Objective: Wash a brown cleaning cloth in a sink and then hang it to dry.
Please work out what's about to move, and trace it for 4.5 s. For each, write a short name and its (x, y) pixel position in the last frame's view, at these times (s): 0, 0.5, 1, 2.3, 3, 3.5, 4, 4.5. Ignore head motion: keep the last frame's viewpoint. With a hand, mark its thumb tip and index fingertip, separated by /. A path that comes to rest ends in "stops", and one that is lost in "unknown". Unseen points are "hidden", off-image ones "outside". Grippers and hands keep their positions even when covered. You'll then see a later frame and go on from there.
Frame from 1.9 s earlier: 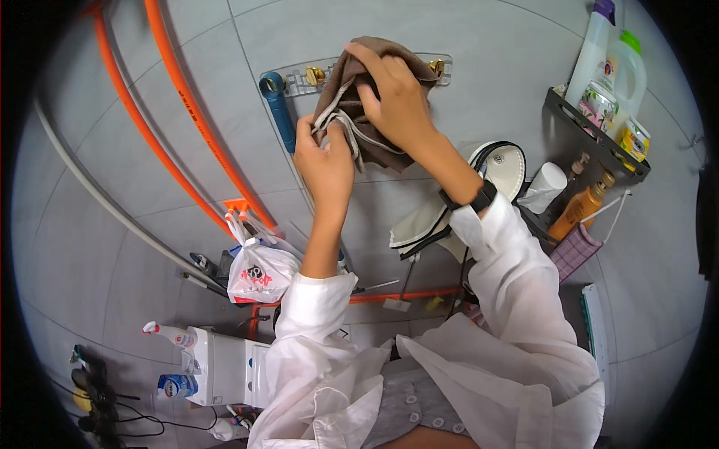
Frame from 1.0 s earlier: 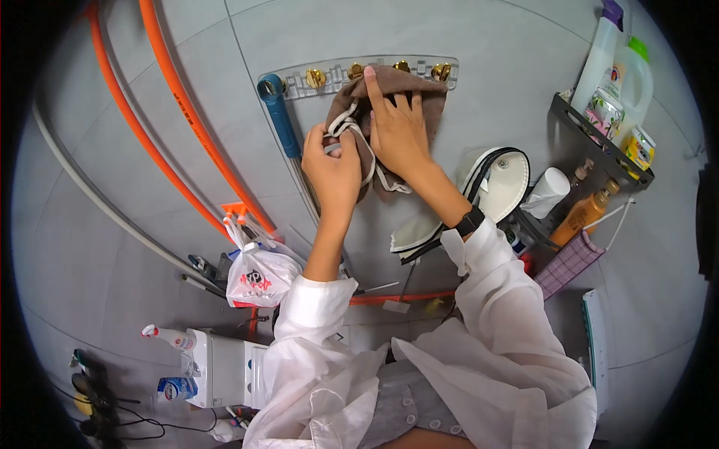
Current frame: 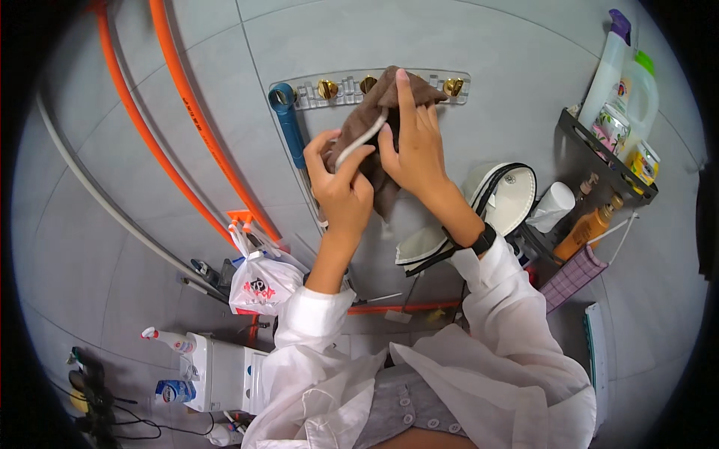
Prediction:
brown cleaning cloth: (376, 126) (385, 149) (381, 131) (377, 143) (373, 141) (379, 141) (348, 129) (357, 142)
left hand: (348, 167)/(367, 144) (375, 145)/(363, 121) (373, 134)/(368, 117) (358, 104)/(350, 97) (373, 158)/(346, 130) (384, 149)/(364, 132) (335, 105)/(328, 89) (336, 111)/(329, 100)
right hand: (388, 128)/(405, 75) (395, 143)/(407, 91) (379, 139)/(394, 86) (372, 85)/(364, 66) (352, 156)/(355, 118) (378, 152)/(398, 110) (360, 171)/(363, 120) (361, 161)/(369, 112)

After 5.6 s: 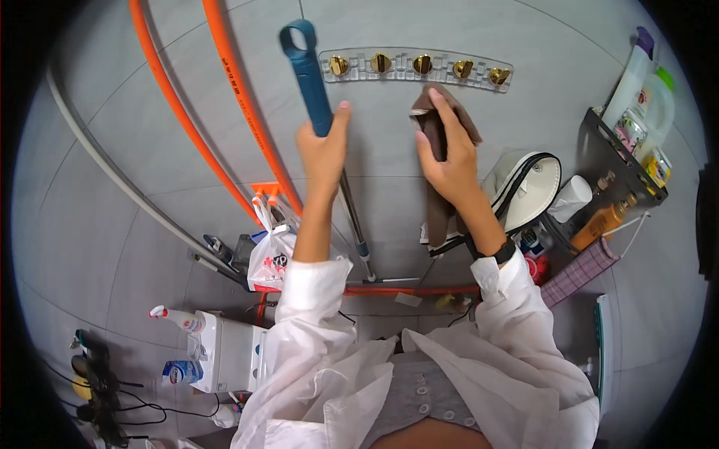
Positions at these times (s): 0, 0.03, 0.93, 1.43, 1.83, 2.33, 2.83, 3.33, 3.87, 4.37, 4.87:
brown cleaning cloth: (436, 140) (434, 137) (384, 127) (371, 120) (384, 116) (380, 125) (375, 126) (384, 123) (376, 124) (375, 126) (350, 124)
blue-handled metal floor squeegee: (336, 163) (334, 165) (323, 248) (343, 226) (343, 224) (349, 227) (332, 230) (317, 238) (332, 244) (334, 254) (330, 250)
left hand: (352, 109)/(344, 139) (347, 113)/(339, 144) (319, 210)/(322, 226) (355, 184)/(353, 209) (357, 186)/(355, 207) (365, 188)/(362, 208) (345, 193)/(343, 215) (328, 201)/(327, 223) (344, 206)/(342, 230) stops
right hand: (427, 133)/(436, 93) (422, 129)/(432, 88) (383, 64)/(380, 47) (387, 62)/(381, 42) (376, 101)/(406, 71) (391, 105)/(411, 66) (357, 113)/(370, 66) (343, 102)/(366, 60) (351, 106)/(370, 55) (347, 120)/(374, 70) (339, 77)/(316, 59)

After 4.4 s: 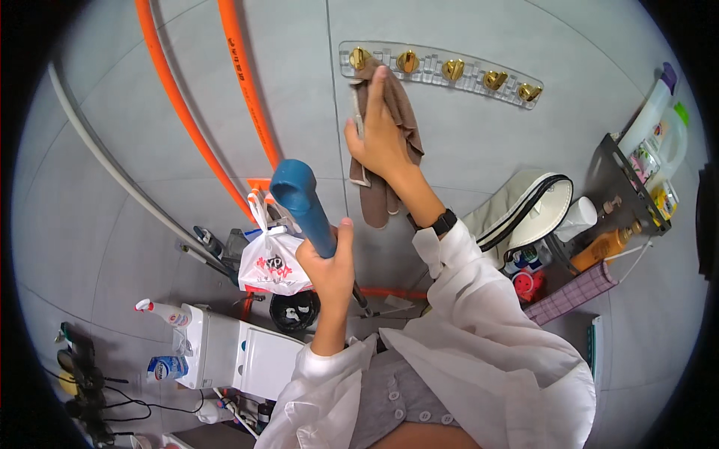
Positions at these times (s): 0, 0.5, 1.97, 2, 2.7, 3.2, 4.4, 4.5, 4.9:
brown cleaning cloth: (388, 129) (362, 125) (341, 108) (343, 108) (396, 147) (470, 206) (432, 222) (434, 217) (412, 215)
blue-handled metal floor squeegee: (335, 266) (331, 263) (329, 262) (329, 263) (339, 215) (360, 164) (355, 166) (354, 162) (357, 159)
left hand: (345, 221)/(342, 245) (345, 219)/(341, 242) (341, 220)/(338, 245) (339, 222)/(336, 245) (357, 168)/(350, 198) (372, 119)/(366, 143) (365, 110)/(346, 131) (365, 110)/(343, 132) (369, 113)/(340, 141)
right hand: (357, 119)/(393, 68) (353, 71)/(330, 48) (291, 97)/(329, 52) (290, 93)/(333, 51) (389, 155)/(421, 102) (445, 222)/(491, 177) (428, 229)/(456, 178) (429, 228)/(457, 178) (416, 231)/(440, 177)

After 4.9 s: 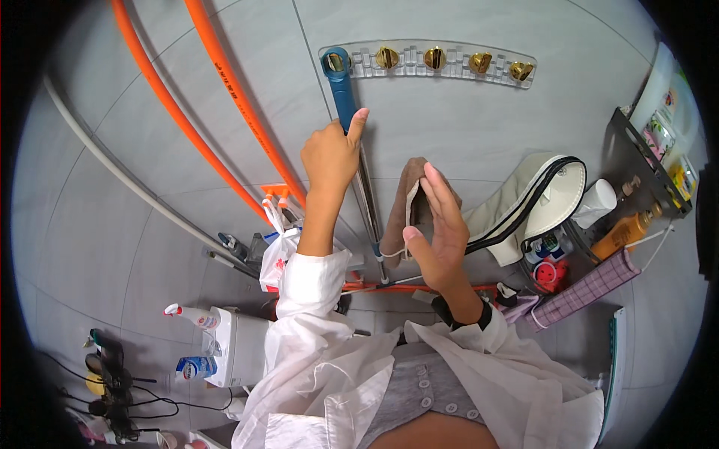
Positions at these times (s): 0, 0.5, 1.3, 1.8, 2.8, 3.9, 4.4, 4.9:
brown cleaning cloth: (408, 211) (425, 212) (404, 216) (427, 216) (418, 222) (543, 381) (528, 391) (528, 388)
teal and white flat mop: (617, 368) (617, 368) (617, 368) (617, 368) (617, 368) (617, 368) (621, 394) (638, 382)
left hand: (365, 113)/(343, 143) (346, 83)/(318, 64) (350, 70)/(332, 51) (352, 66)/(335, 50) (415, 219)/(414, 201) (547, 367)/(559, 354) (533, 384)/(543, 377) (530, 382)/(542, 374)
right hand: (414, 227)/(434, 172) (419, 230)/(440, 175) (412, 232)/(428, 178) (428, 224)/(446, 173) (443, 218)/(445, 189) (569, 388)/(575, 383) (564, 366)/(568, 368) (560, 367)/(565, 361)

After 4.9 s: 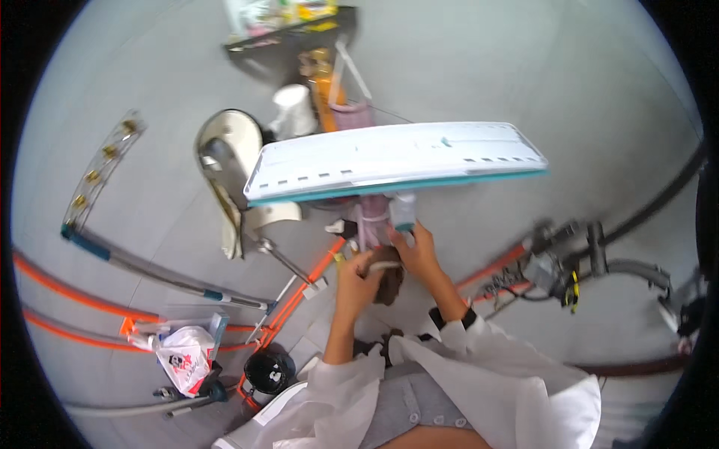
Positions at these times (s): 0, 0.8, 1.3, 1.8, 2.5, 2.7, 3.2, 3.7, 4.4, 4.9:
brown cleaning cloth: (385, 274) (208, 300) (184, 310) (180, 295) (187, 291) (188, 290) (204, 287) (224, 274) (290, 240) (329, 209)
teal and white flat mop: (399, 163) (118, 130) (78, 144) (93, 163) (99, 176) (96, 177) (92, 168) stops
left hand: (379, 269)/(384, 253) (202, 293)/(196, 279) (176, 305)/(172, 292) (171, 292)/(169, 281) (178, 288)/(176, 278) (180, 287)/(178, 277) (197, 284)/(194, 272) (223, 274)/(225, 263) (255, 224)/(243, 201) (220, 165)/(197, 161)
right hand: (391, 232)/(394, 223) (178, 225)/(183, 219) (128, 208)/(136, 209) (144, 221)/(150, 221) (154, 230)/(155, 225) (154, 231)/(156, 224) (173, 228)/(173, 211) (209, 253)/(206, 235) (287, 242)/(287, 230) (323, 201)/(324, 199)

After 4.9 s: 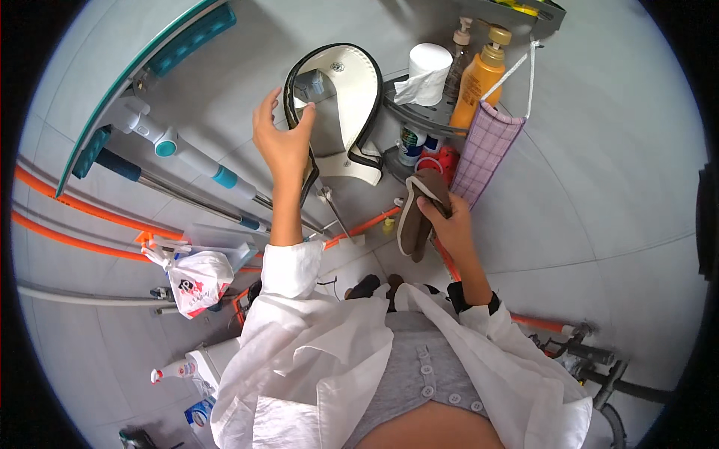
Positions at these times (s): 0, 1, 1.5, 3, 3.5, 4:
brown cleaning cloth: (421, 211) (413, 188) (396, 180) (405, 186) (405, 184) (376, 187)
cream toilet seat cover with black zipper: (331, 112) (303, 170) (284, 172) (269, 132) (231, 155) (267, 230)
left hand: (310, 106)/(281, 91) (259, 148)/(256, 136) (229, 155)/(228, 143) (159, 88)/(160, 79) (93, 130)/(101, 109) (214, 209)/(206, 191)
right hand: (420, 201)/(419, 195) (419, 174)/(418, 171) (401, 165)/(401, 161) (411, 167)/(411, 162) (407, 167)/(409, 162) (381, 161)/(393, 139)

